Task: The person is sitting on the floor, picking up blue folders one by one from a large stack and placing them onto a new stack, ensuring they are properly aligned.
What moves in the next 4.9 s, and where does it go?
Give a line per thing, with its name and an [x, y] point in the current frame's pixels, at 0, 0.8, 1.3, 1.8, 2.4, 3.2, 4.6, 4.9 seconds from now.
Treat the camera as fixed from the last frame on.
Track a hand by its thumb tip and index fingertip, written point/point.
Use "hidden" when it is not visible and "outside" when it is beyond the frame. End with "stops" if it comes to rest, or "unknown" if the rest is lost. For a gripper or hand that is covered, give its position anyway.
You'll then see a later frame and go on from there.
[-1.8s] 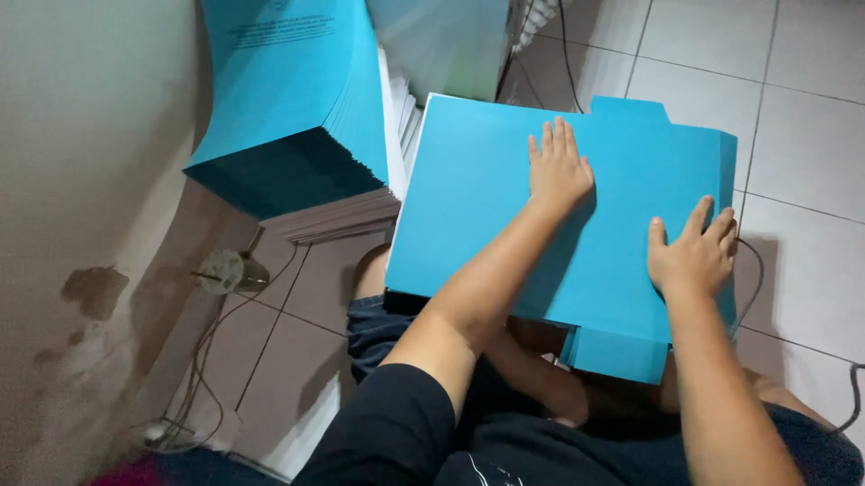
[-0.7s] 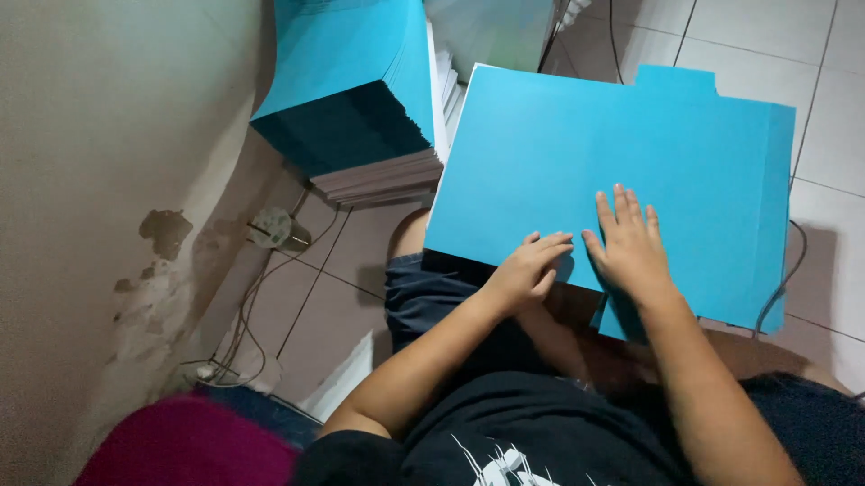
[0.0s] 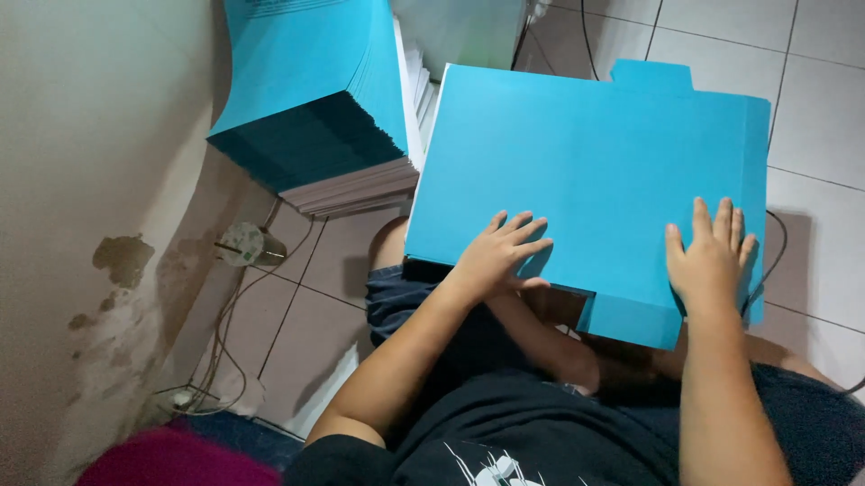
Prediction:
blue paper folder with printed cover: [295, 49] [295, 49] [305, 64] [354, 91] [715, 133] [663, 185] [654, 190] [653, 192]
left hand: [545, 286]/[552, 241] [272, 140]/[260, 108] [265, 127]/[264, 110] [300, 172]/[313, 171] [540, 191]/[555, 176] [567, 208]/[577, 177] [577, 224]/[578, 174] [578, 230]/[579, 173]
right hand: [672, 227]/[700, 200] [355, 144]/[329, 88] [332, 133]/[328, 95] [410, 109]/[409, 109] [762, 231]/[810, 183] [719, 248]/[755, 222] [726, 252]/[746, 224] [729, 253]/[744, 226]

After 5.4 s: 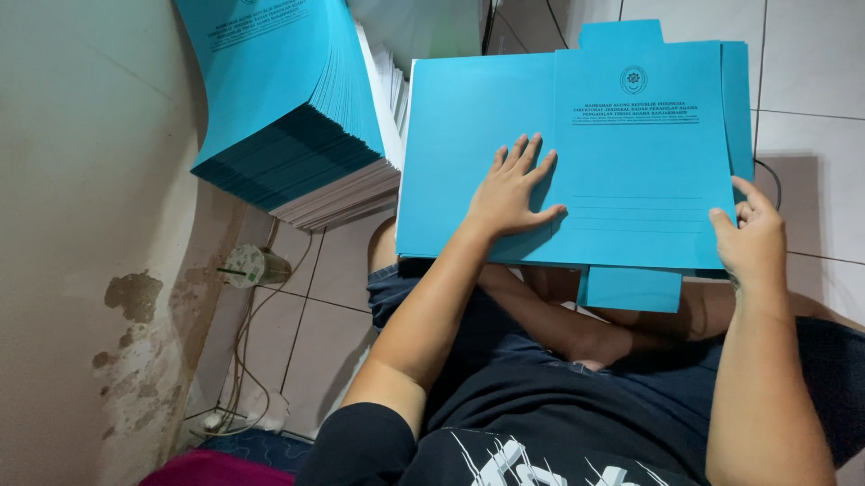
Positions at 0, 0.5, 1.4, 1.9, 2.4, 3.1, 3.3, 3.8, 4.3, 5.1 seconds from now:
blue paper folder with printed cover: [638, 157] [639, 157] [630, 130] [561, 169] stops
left hand: [564, 208]/[556, 150] [564, 212]/[555, 150] [543, 199]/[555, 151] [400, 145]/[433, 109] [554, 150]/[549, 119] [528, 156]/[529, 120] [529, 160]/[530, 120] [530, 158]/[531, 121] [554, 157]/[545, 122] [558, 156]/[548, 123]
right hand: [720, 209]/[733, 179] [721, 205]/[736, 184] [708, 166]/[693, 159] [541, 220]/[573, 173] [536, 223]/[570, 171] [550, 219]/[553, 180] [551, 176]/[549, 140] [538, 113]/[546, 78] [569, 212]/[570, 180] [600, 242]/[606, 237]

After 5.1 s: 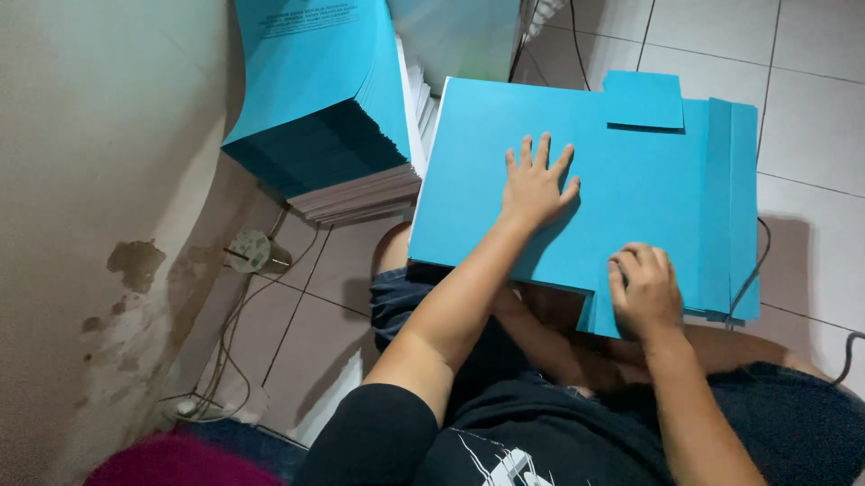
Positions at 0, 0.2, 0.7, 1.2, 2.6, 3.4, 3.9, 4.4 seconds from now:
right hand: [609, 265]/[614, 262] [600, 258]/[615, 240] [590, 256]/[613, 220] [628, 240]/[665, 213] [687, 234]/[706, 194] [704, 206]/[725, 180] [704, 124]/[723, 101] [694, 192]/[723, 168]

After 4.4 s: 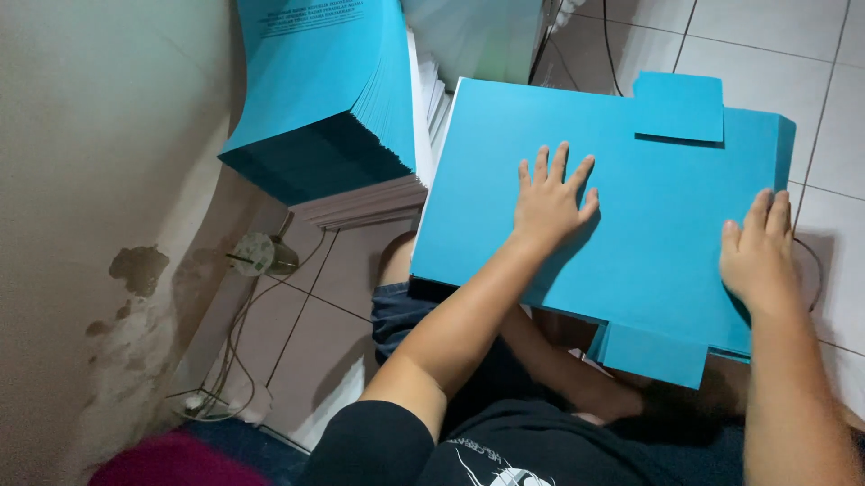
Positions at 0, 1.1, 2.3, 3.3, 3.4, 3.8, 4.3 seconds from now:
left hand: [594, 192]/[590, 156] [598, 198]/[593, 158] [593, 194]/[589, 160] [634, 136]/[610, 98] [638, 137]/[611, 98] [629, 240]/[627, 195] [624, 243]/[622, 198]
right hand: [732, 219]/[768, 192] [648, 117]/[669, 105] [692, 234]/[753, 214] [697, 238]/[758, 216] [696, 236]/[758, 215] [699, 239]/[761, 219] [624, 341]/[633, 278]

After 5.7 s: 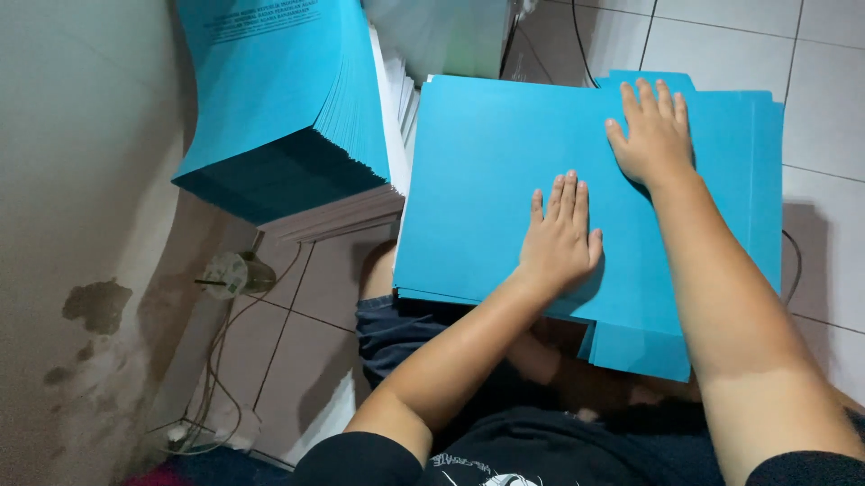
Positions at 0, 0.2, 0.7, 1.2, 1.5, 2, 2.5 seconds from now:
left hand: [598, 232]/[583, 182] [597, 230]/[580, 181] [596, 229]/[577, 181] [620, 171]/[597, 124] [605, 141]/[589, 100] [456, 275]/[471, 253] [258, 168]/[217, 130]
right hand: [609, 120]/[626, 83] [617, 110]/[644, 77] [673, 223]/[726, 192] [670, 227]/[726, 194] [670, 226]/[725, 193] [546, 233]/[569, 206] [305, 170]/[260, 122]

